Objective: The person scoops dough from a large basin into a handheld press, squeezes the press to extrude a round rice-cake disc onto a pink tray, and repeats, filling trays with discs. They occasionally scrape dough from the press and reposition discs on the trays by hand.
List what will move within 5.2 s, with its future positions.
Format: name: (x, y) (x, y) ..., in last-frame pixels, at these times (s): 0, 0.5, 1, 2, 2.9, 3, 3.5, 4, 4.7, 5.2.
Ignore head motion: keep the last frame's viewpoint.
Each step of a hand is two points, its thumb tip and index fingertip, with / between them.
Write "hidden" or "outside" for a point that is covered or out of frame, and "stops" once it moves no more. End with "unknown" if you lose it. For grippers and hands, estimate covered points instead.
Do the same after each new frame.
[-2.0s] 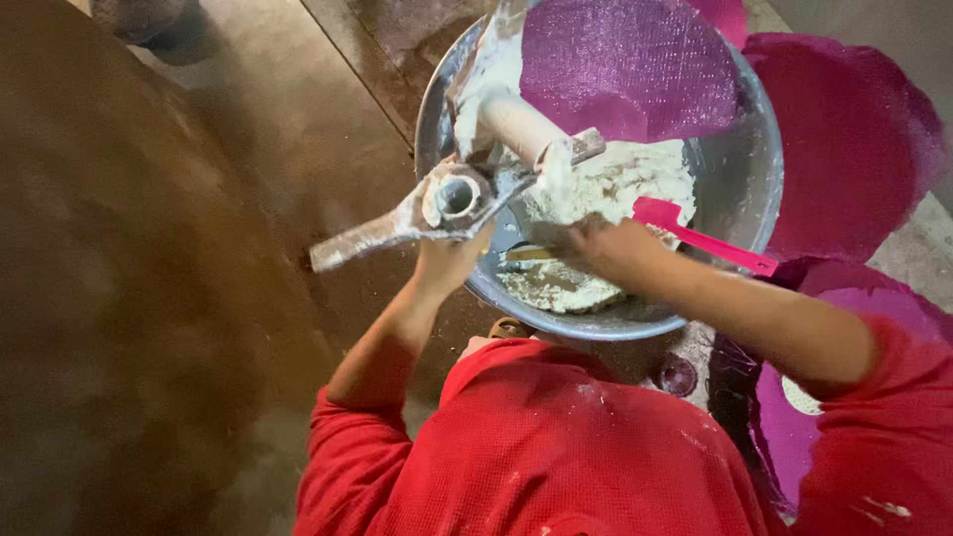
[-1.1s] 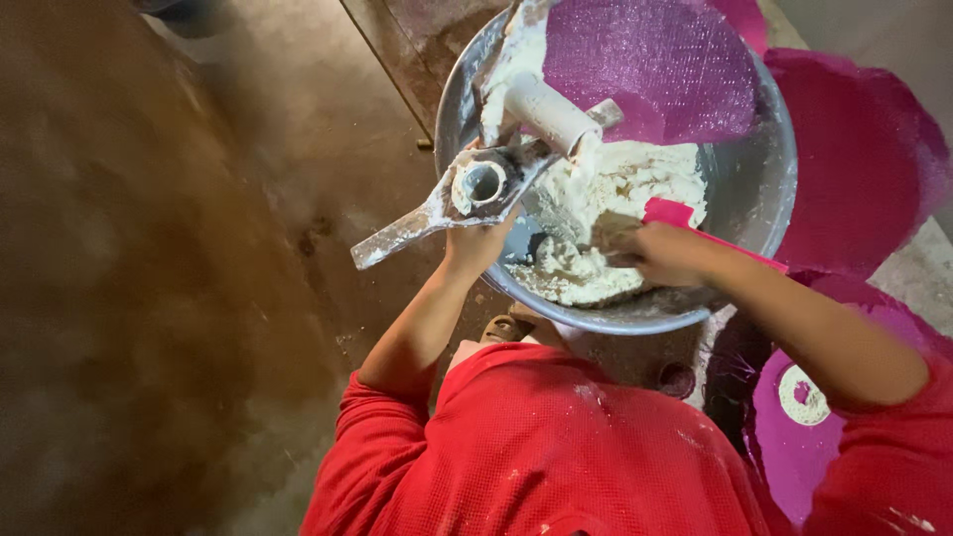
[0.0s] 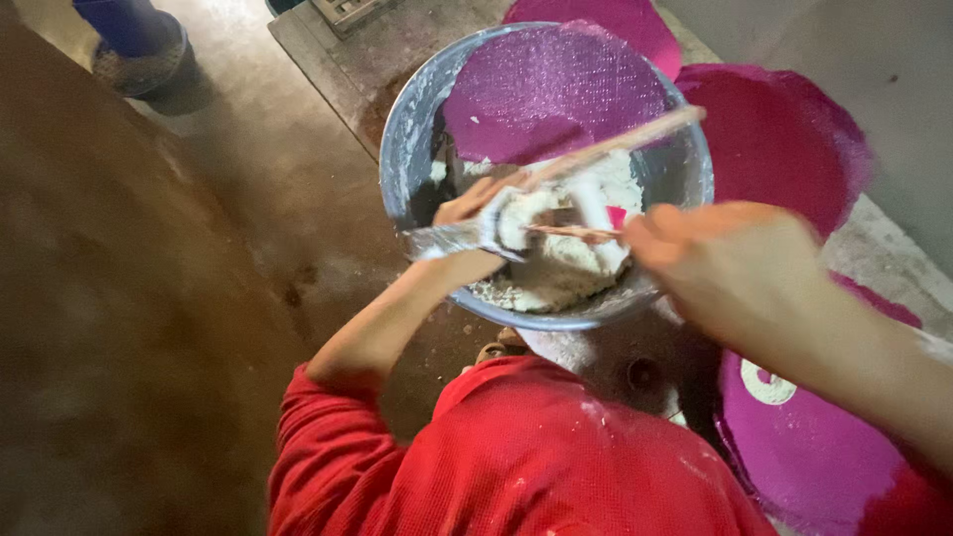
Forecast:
wooden dough press with brass barrel: (521, 216) (524, 222) (508, 186) (632, 264) (838, 425) (858, 413) (800, 385) (799, 369) (843, 404) (892, 535)
flat metal dough knife: (570, 232) (558, 237) hidden hidden (559, 255) stops
small white ring mould: (768, 378) (768, 378) (768, 378) (768, 378) (768, 378) (768, 378) (768, 378) (768, 378) (768, 378) (723, 354)
left hand: (526, 228)/(533, 186) (527, 235)/(521, 167) (501, 176)/(484, 135) (590, 302)/(617, 292) (804, 446)/(831, 412) (825, 431)/(858, 390) (773, 255)/(800, 268) (782, 242)/(804, 258) (668, 355)/(706, 318) (698, 379)/(726, 289)
right hand: (676, 262)/(649, 240) (634, 249)/(617, 231) (561, 236)/(554, 194) (787, 285)/(787, 187) outside outside/(888, 447) (851, 448)/(788, 479) (837, 427)/(784, 461) (868, 477)/(800, 429) outside/(818, 531)

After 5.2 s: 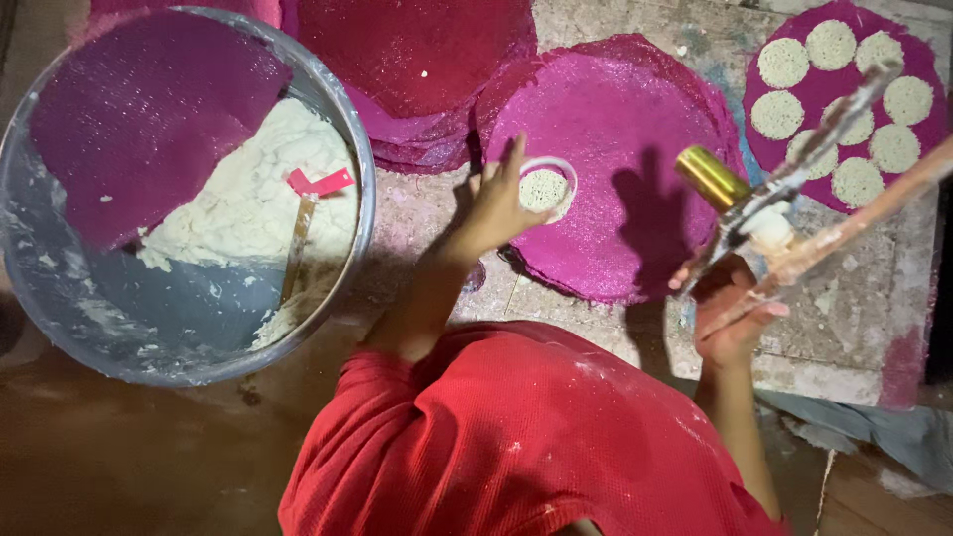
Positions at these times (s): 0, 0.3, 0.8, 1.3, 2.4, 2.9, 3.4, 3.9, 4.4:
wooden dough press with brass barrel: (767, 220) (797, 235) (778, 219) (678, 211) (598, 150) (584, 164) (593, 140) (663, 156) (739, 188)
small white ring mould: (545, 188) (551, 117) (554, 166) (558, 190) stops
round pink mesh tray: (610, 171) (610, 171) (623, 180) stops
left hand: (558, 216)/(517, 126) (531, 113)/(479, 58) (527, 223)/(545, 193) (564, 194)/(563, 148) (496, 64)/(515, 72) (490, 78)/(508, 89) (495, 48)/(517, 58) (532, 217)/(527, 205) (540, 219)/(540, 214)
right hand: (783, 311)/(723, 258) (813, 336)/(722, 275) (798, 318)/(722, 255) (725, 267)/(665, 262) (643, 171)/(664, 216) (630, 178)/(647, 229) (640, 161)/(651, 205) (709, 233)/(657, 224) (767, 275)/(706, 231)

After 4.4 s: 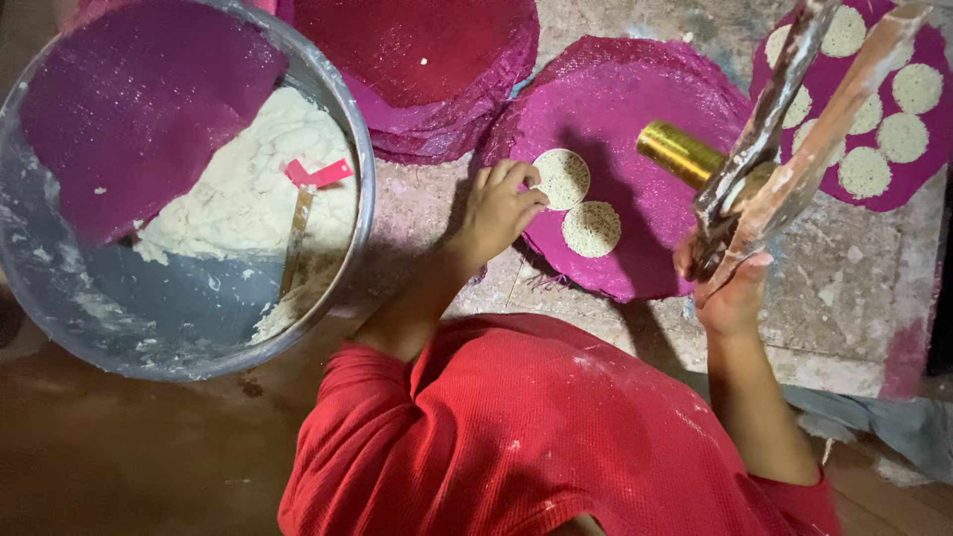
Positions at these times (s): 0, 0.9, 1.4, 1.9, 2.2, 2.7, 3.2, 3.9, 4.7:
wooden dough press with brass barrel: (744, 179) (763, 183) (728, 161) (596, 96) (584, 110) (573, 86) (643, 33) (441, 399) (236, 223)
small white ring mould: (560, 179) (573, 139) (575, 131) (575, 124) (575, 124) (575, 124) (575, 124) (575, 124) hidden
left hand: (541, 211)/(542, 205) (565, 182)/(561, 88) (561, 129)/(566, 73) (471, 7)/(513, 28) (463, 26)/(501, 53) outside/(495, 20) outside (448, 359)/(475, 326) (266, 262)/(278, 243)
right hand: (772, 268)/(710, 223) (788, 257)/(718, 236) (762, 229)/(697, 217) (656, 98)/(667, 150) (635, 110)/(657, 163) (623, 98)/(634, 129) (707, 56)/(725, 86) (488, 385)/(479, 357) (250, 104)/(191, 77)

